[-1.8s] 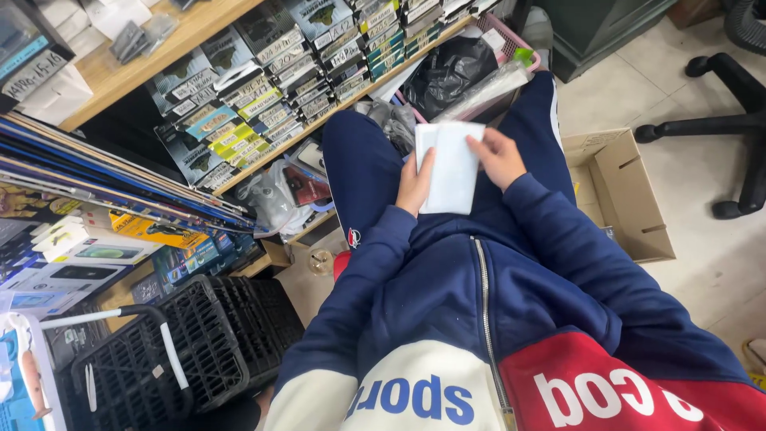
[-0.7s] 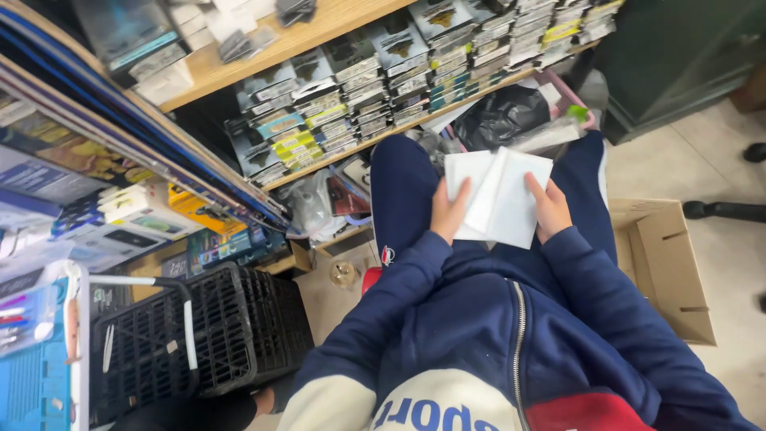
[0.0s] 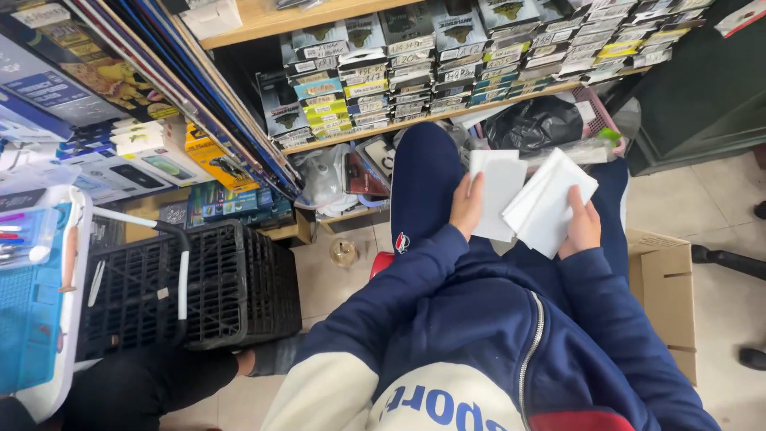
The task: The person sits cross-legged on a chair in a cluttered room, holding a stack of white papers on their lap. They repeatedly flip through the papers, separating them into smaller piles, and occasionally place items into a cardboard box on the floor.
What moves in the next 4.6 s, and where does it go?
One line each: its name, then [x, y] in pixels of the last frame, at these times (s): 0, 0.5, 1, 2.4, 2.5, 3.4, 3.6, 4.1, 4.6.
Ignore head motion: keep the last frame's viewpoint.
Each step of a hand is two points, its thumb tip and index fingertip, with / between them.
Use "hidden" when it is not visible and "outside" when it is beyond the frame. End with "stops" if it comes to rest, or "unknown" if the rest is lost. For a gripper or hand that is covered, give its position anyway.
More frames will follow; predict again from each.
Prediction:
stack of white paper sleeves: [527, 199] [523, 199] [524, 200] [534, 206] [522, 209] [512, 216] [505, 208] [496, 196] [499, 211]
white screen protector sleeve with gold logo: hidden hidden hidden hidden hidden [526, 211] [534, 209] [537, 199] [539, 200]
left hand: [484, 171]/[479, 169] [498, 178]/[489, 173] [505, 174]/[499, 170] [547, 206]/[512, 182] [557, 210]/[513, 179] [543, 184]/[520, 197] [537, 176]/[509, 184] [512, 175]/[491, 169] [503, 178]/[508, 171]
right hand: [573, 183]/[571, 187] [569, 183]/[562, 188] [561, 181]/[551, 185] [561, 186]/[561, 180] [554, 181]/[522, 174] [533, 197]/[548, 179] [545, 192]/[562, 172] [559, 189]/[577, 176] [585, 186]/[584, 185]

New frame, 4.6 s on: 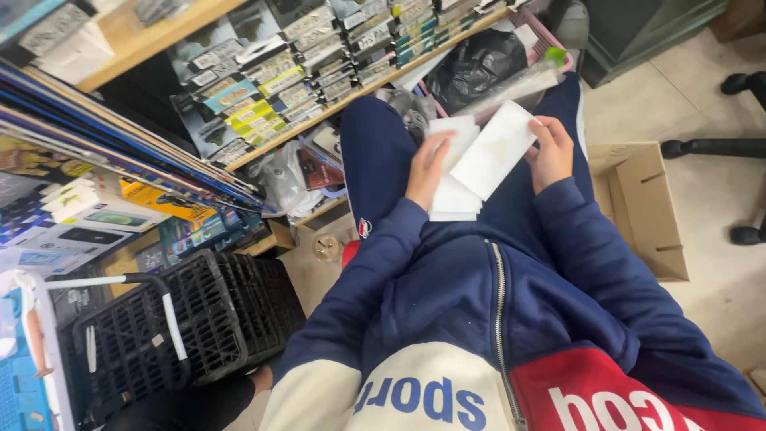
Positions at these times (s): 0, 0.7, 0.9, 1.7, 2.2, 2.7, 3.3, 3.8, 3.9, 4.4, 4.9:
stack of white paper sleeves: [452, 174] [462, 190] [458, 188] [455, 187] [461, 187] [466, 175] [460, 178] stops
white screen protector sleeve with gold logo: [493, 150] [485, 154] [487, 153] [504, 147] [499, 145] [563, 107] [499, 130] [495, 129] [497, 131] [492, 130] [491, 130]
left hand: [447, 139]/[451, 131] [477, 164]/[470, 158] [479, 158]/[471, 151] [449, 141]/[466, 154] [477, 163]/[480, 164] [469, 158]/[471, 158] [464, 154]/[467, 158] [461, 152]/[466, 153] stops
right hand: [533, 122]/[533, 122] [515, 125]/[513, 131] [517, 123]/[516, 129] [554, 112]/[543, 109] [527, 118]/[514, 118] [596, 106]/[588, 104] [523, 116]/[542, 83] [519, 120]/[526, 94] [512, 127]/[517, 100] [489, 140]/[488, 125] [467, 159]/[458, 138]

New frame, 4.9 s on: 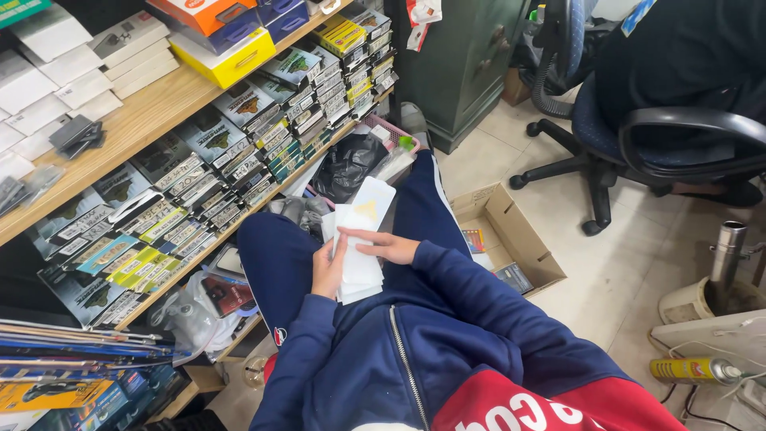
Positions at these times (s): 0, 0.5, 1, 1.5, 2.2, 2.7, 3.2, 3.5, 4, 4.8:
right hand: [353, 241]/[342, 226] [359, 233]/[347, 226] [369, 214]/[368, 207] [369, 215]/[362, 208] [369, 215]/[367, 198] [366, 234]/[360, 216] [355, 242]/[345, 229] [381, 199]/[386, 176] [372, 212]/[370, 201] [374, 207]/[371, 192]

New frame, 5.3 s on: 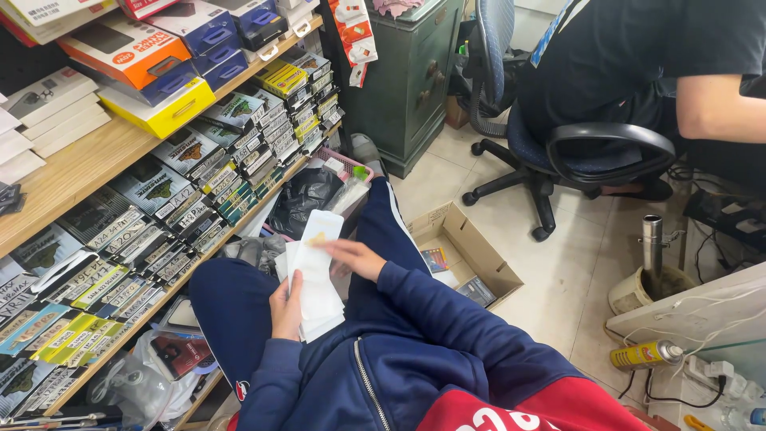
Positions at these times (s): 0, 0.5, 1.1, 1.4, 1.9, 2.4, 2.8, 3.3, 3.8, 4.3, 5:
right hand: [329, 250]/[318, 246] [321, 260]/[309, 253] [324, 259]/[316, 247] [322, 264]/[312, 246] [322, 270]/[312, 257] [317, 271]/[305, 263] [339, 230]/[336, 210] [337, 232]/[334, 214] [332, 238]/[328, 224] [329, 238]/[322, 225] [337, 233]/[336, 211]

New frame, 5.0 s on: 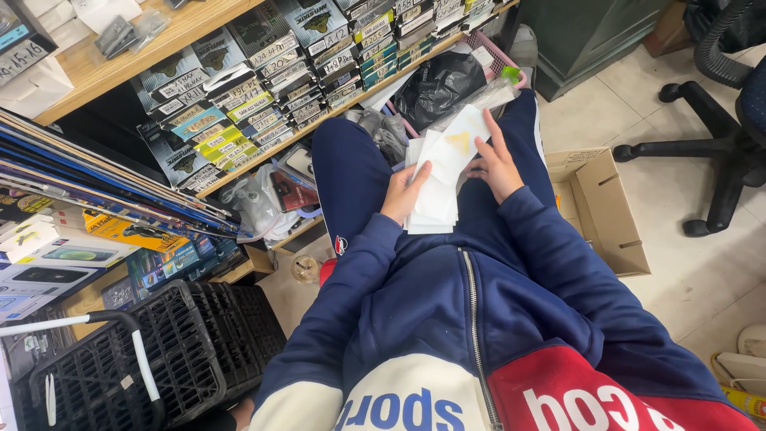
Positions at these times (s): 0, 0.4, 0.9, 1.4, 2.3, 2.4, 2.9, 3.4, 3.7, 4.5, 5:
white screen protector sleeve with gold logo: [457, 141] [462, 140] [461, 143] [455, 137] [497, 117] [498, 114] [486, 114] [507, 107] [489, 115] [446, 169] [457, 159]
right hand: [477, 139]/[484, 112] [462, 147]/[461, 129] [456, 157]/[451, 140] [456, 153]/[460, 132] [491, 131]/[497, 122] [490, 129]/[499, 119] [475, 134]/[480, 120] [495, 123]/[502, 114] [477, 133]/[485, 118] [455, 159]/[458, 131] [474, 143]/[479, 128]

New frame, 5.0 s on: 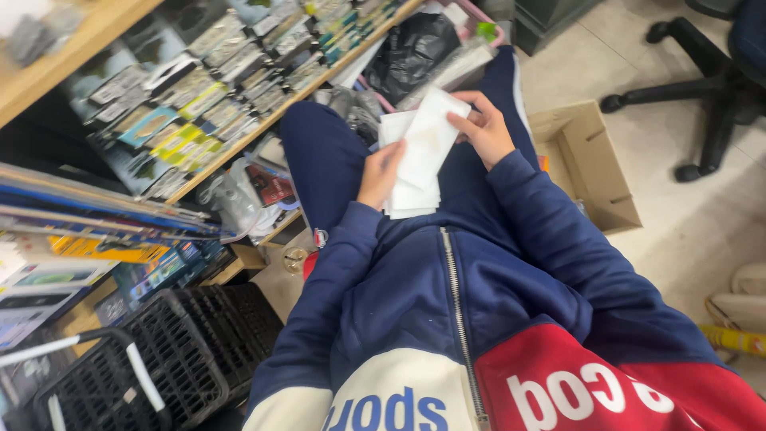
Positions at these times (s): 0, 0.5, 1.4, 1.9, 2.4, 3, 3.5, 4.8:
white screen protector sleeve with gold logo: [427, 138] [605, 137] [587, 190] [578, 214] stops
white screen protector sleeve with gold logo: hidden hidden hidden [416, 165] [418, 162] [431, 141] [473, 93] [432, 116]
left hand: [404, 139]/[408, 141] [402, 149]/[408, 141] [395, 155]/[404, 137] [407, 146]/[398, 123] [401, 149]/[404, 145] [418, 157]/[416, 158] [408, 148]/[408, 149] [401, 145]/[409, 144]
right hand: [448, 115]/[452, 98] [638, 138]/[646, 131] [569, 130]/[570, 125] [432, 126]/[430, 115] [439, 120]/[433, 126] [450, 106]/[448, 112] [495, 83]/[486, 86] [429, 136]/[417, 108]

